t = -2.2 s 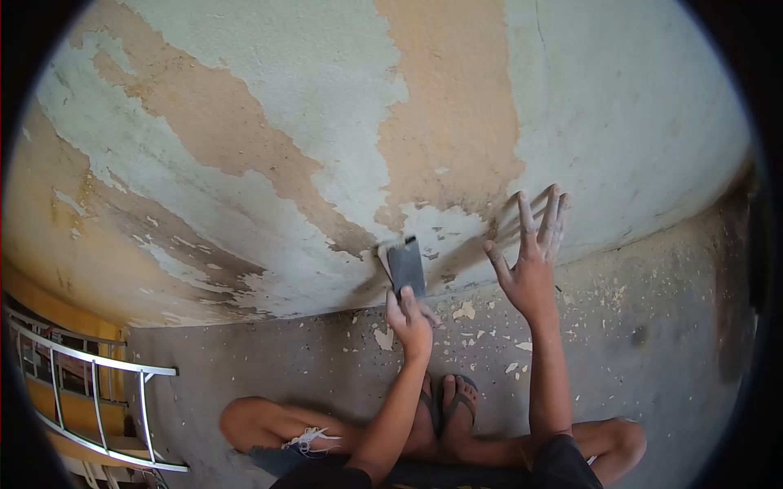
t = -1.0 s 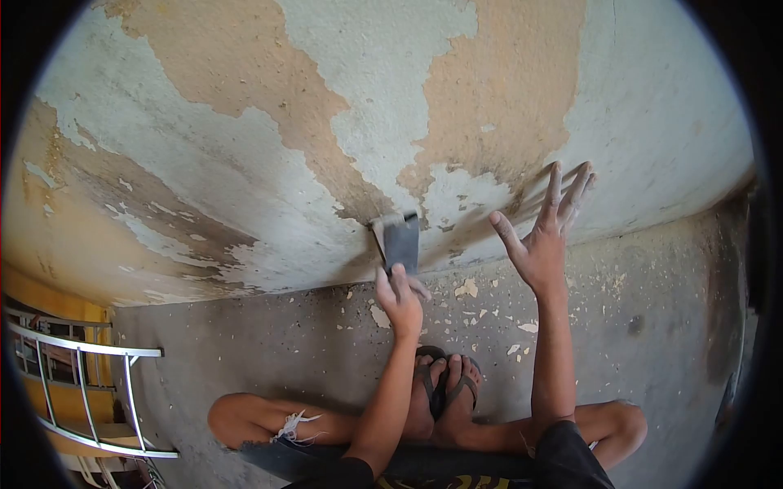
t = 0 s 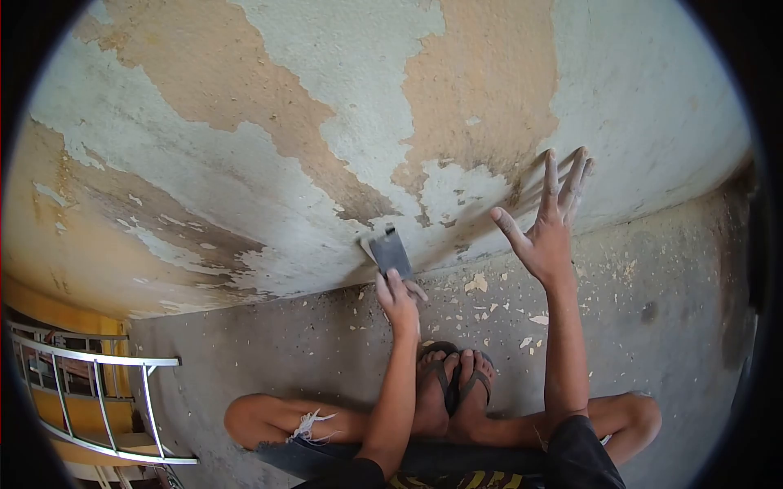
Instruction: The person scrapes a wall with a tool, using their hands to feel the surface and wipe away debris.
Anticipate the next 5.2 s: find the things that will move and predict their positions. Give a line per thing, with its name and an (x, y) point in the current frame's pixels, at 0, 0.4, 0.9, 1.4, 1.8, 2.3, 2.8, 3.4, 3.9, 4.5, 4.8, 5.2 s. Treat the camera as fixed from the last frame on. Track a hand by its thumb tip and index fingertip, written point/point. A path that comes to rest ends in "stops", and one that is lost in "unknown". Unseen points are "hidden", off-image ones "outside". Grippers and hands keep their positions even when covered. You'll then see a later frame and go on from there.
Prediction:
folded dark gray sandpaper: (389, 254) (386, 273) (378, 272) (364, 265) (369, 269) (367, 267) (350, 258) (346, 255) (357, 272) (344, 251) (366, 271) (373, 277)
left hand: (390, 269)/(396, 270) (390, 283)/(396, 281) (381, 285)/(383, 279) (367, 280)/(367, 274) (377, 282)/(369, 275) (373, 281)/(363, 277) (360, 273)/(369, 269) (354, 277)/(335, 269) (360, 284)/(348, 279) (348, 269)/(342, 260) (369, 284)/(359, 277) (376, 287)/(366, 281)

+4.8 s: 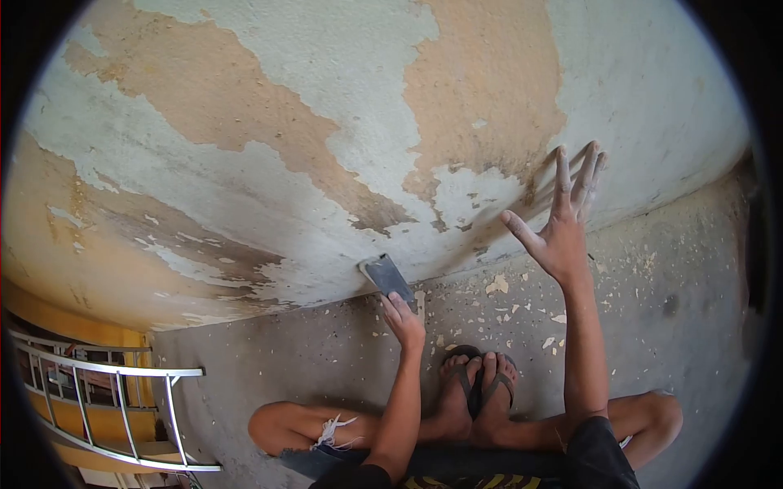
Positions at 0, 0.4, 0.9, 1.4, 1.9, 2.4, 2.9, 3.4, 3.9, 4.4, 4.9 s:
folded dark gray sandpaper: (385, 278) (392, 283) (394, 284) (376, 269) (363, 252) (379, 256) (405, 272) (415, 273) (420, 268) (410, 255) (419, 239)
left hand: (389, 291)/(379, 284) (396, 294)/(386, 288) (399, 298)/(395, 292) (385, 284)/(379, 277) (375, 270)/(370, 264) (387, 278)/(374, 270) (402, 284)/(396, 281) (411, 288)/(403, 284) (415, 285)/(411, 281) (405, 274)/(401, 270) (411, 267)/(416, 270)

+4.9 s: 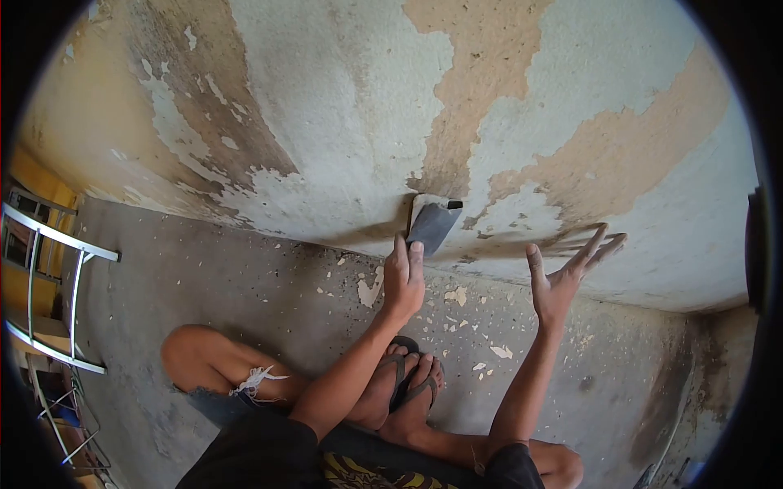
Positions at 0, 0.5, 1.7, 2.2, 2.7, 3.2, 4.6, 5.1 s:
folded dark gray sandpaper: (432, 224) (438, 231) (456, 244) (440, 234) (412, 245) (391, 253) (359, 250) (356, 231)
left hand: (415, 246)/(411, 250) (420, 251)/(415, 254) (441, 261)/(437, 265) (423, 249)/(417, 247) (399, 257)/(389, 250) (386, 261)/(377, 254) (360, 265)/(348, 265) (350, 244)/(333, 234)

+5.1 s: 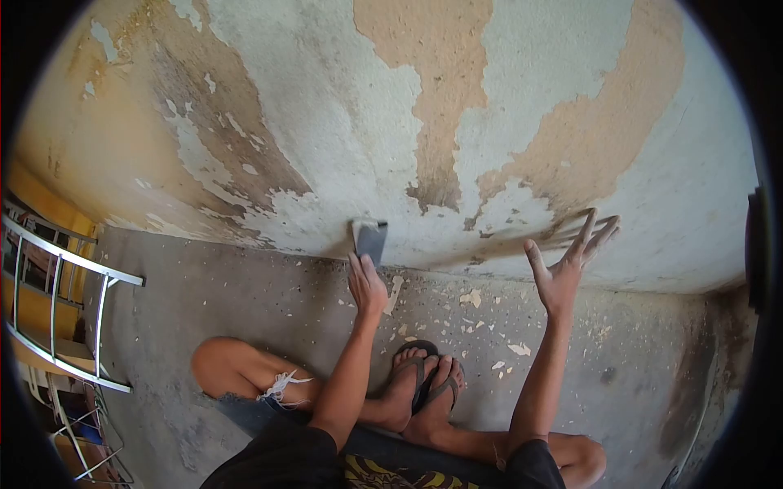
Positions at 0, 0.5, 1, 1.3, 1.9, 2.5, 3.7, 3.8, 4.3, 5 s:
folded dark gray sandpaper: (369, 242) (371, 240) (375, 237) (383, 254) (390, 252) (382, 258) (374, 253) (373, 263) (366, 254) (364, 250)
left hand: (365, 254)/(349, 247) (366, 256)/(355, 250) (364, 251)/(352, 247) (375, 267)/(367, 263) (387, 264)/(371, 258) (378, 271)/(367, 268) (370, 265)/(361, 257) (372, 272)/(367, 269) (363, 265)/(360, 262) (361, 261)/(351, 256)
right hand: (526, 242)/(595, 207) (527, 233)/(597, 205) (439, 249)/(486, 206) (453, 246)/(507, 206) (499, 247)/(561, 212) unknown

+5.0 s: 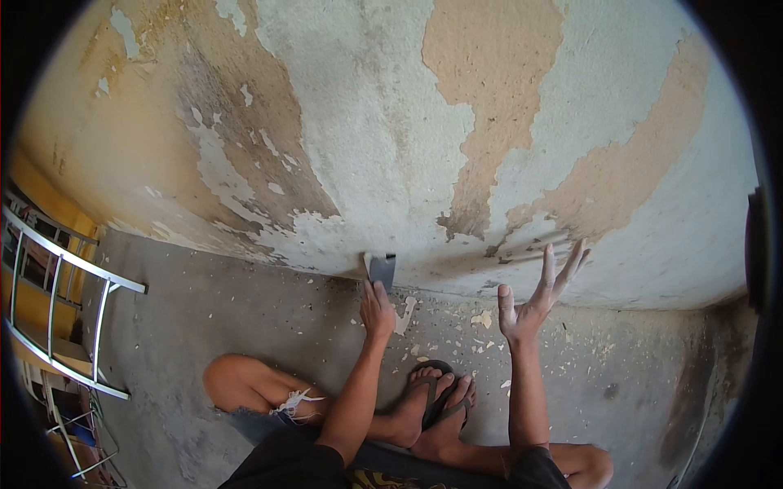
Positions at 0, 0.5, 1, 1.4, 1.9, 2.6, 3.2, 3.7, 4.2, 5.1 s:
folded dark gray sandpaper: (380, 271) (393, 283) (398, 283) (403, 286) (416, 288) (440, 267) (422, 274) (419, 262) (413, 260) (410, 228)
left hand: (378, 282)/(366, 277) (391, 289)/(380, 283) (395, 296)/(388, 292) (399, 298)/(390, 295) (409, 302)/(401, 299) (428, 283)/(422, 277) (413, 285)/(412, 285) (412, 278)/(408, 272) (411, 273)/(408, 269) (402, 250)/(404, 251)

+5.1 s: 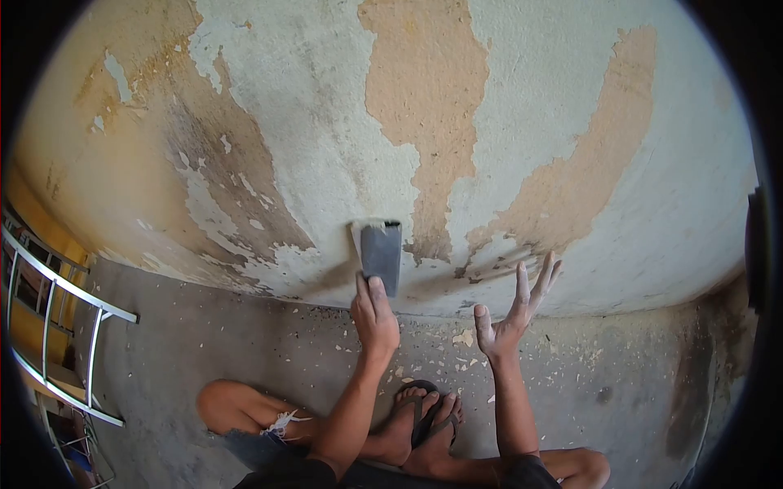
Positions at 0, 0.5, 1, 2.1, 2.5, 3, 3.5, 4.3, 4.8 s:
folded dark gray sandpaper: (379, 256) (377, 234) (379, 244) (373, 224) (375, 239) (331, 207) (297, 178) (298, 211) (297, 192)
left hand: (373, 276)/(377, 278) (369, 260)/(372, 263) (367, 268)/(373, 272) (359, 246)/(371, 250) (359, 264)/(373, 269) (318, 233)/(329, 241) (290, 210)/(310, 211) (296, 243)/(311, 241) (294, 223)/(303, 215)

